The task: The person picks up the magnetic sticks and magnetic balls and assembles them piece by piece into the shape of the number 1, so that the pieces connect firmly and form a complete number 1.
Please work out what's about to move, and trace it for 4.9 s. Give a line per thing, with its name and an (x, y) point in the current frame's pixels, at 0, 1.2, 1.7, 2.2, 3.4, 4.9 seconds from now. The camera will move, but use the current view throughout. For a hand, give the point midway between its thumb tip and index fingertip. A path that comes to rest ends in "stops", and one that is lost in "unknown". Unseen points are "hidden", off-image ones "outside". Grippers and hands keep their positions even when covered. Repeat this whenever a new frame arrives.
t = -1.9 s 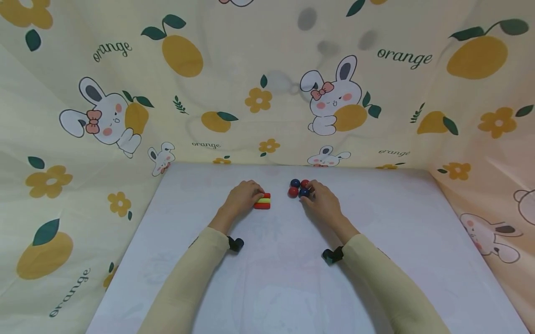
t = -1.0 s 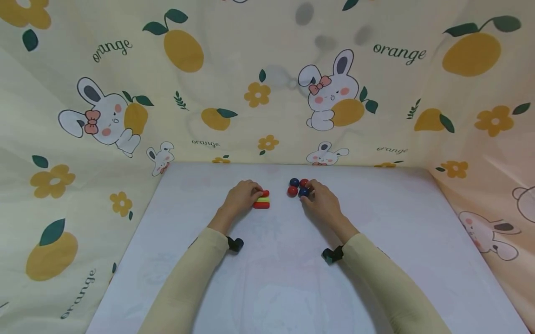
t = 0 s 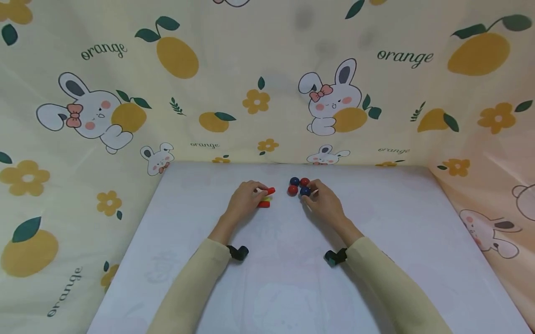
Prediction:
red magnetic stick: (268, 192) (287, 210) (293, 215) (298, 217) stops
blue magnetic ball: (305, 192) (304, 195) (304, 195) (303, 196) (299, 201) (300, 204)
left hand: (272, 192) (291, 208) (296, 212) (301, 216) stops
right hand: (310, 193) (311, 194) (311, 194) (309, 196) (306, 202) (307, 204)

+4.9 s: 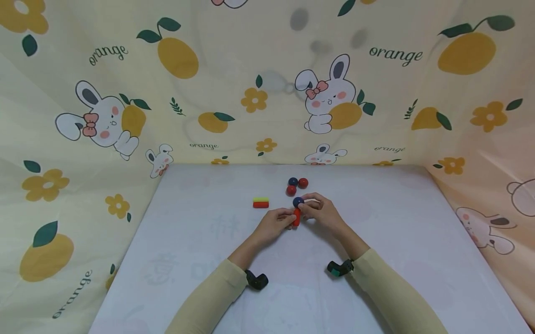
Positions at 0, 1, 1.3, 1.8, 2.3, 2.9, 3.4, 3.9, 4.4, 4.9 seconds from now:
red magnetic ball: (291, 190) (291, 190) (291, 190) (291, 190) (291, 189) (290, 190) (289, 191) (290, 195) (291, 201) (289, 208)
left hand: (300, 215) (292, 197) (293, 192) (297, 190) (298, 190) (297, 190) (296, 191) (296, 195) (297, 200) (295, 208)

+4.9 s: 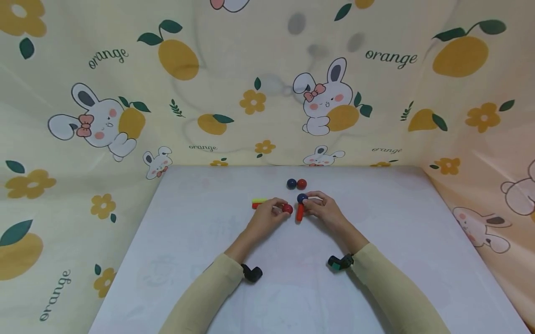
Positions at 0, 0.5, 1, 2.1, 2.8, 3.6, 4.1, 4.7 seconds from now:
red magnetic ball: (288, 209) (287, 214) (287, 217) (294, 222) (294, 223) stops
left hand: (293, 208) (293, 213) (292, 217) (297, 221) stops

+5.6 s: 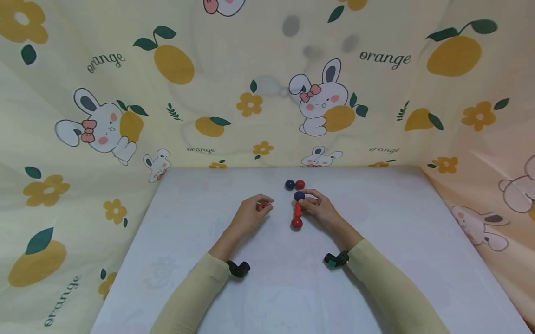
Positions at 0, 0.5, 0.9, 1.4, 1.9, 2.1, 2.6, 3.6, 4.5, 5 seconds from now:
yellow magnetic stick: (259, 202) (259, 202) (259, 202) (262, 202) (262, 202) (262, 201) (262, 201) (263, 198) (271, 211) (275, 218)
left hand: (278, 204) (264, 197) (263, 198) (265, 200) (265, 200) (265, 201) (265, 200) (267, 197) (276, 208) (281, 216)

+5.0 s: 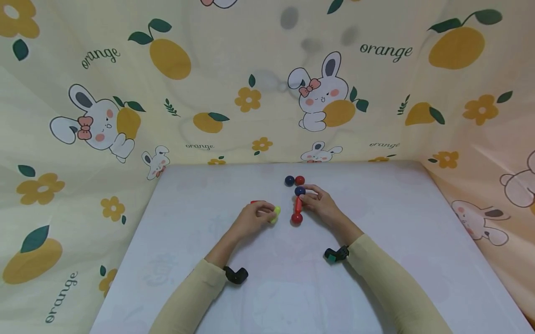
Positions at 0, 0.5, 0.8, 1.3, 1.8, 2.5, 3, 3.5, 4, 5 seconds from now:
yellow magnetic stick: (275, 214) (282, 224) (285, 227) (291, 231) (294, 231) (295, 231) (295, 232) (296, 232) (302, 231) (300, 232)
left hand: (281, 212) (288, 221) (292, 224) (297, 229) (299, 229) (300, 229) (300, 229) (301, 228) (295, 213) (292, 182)

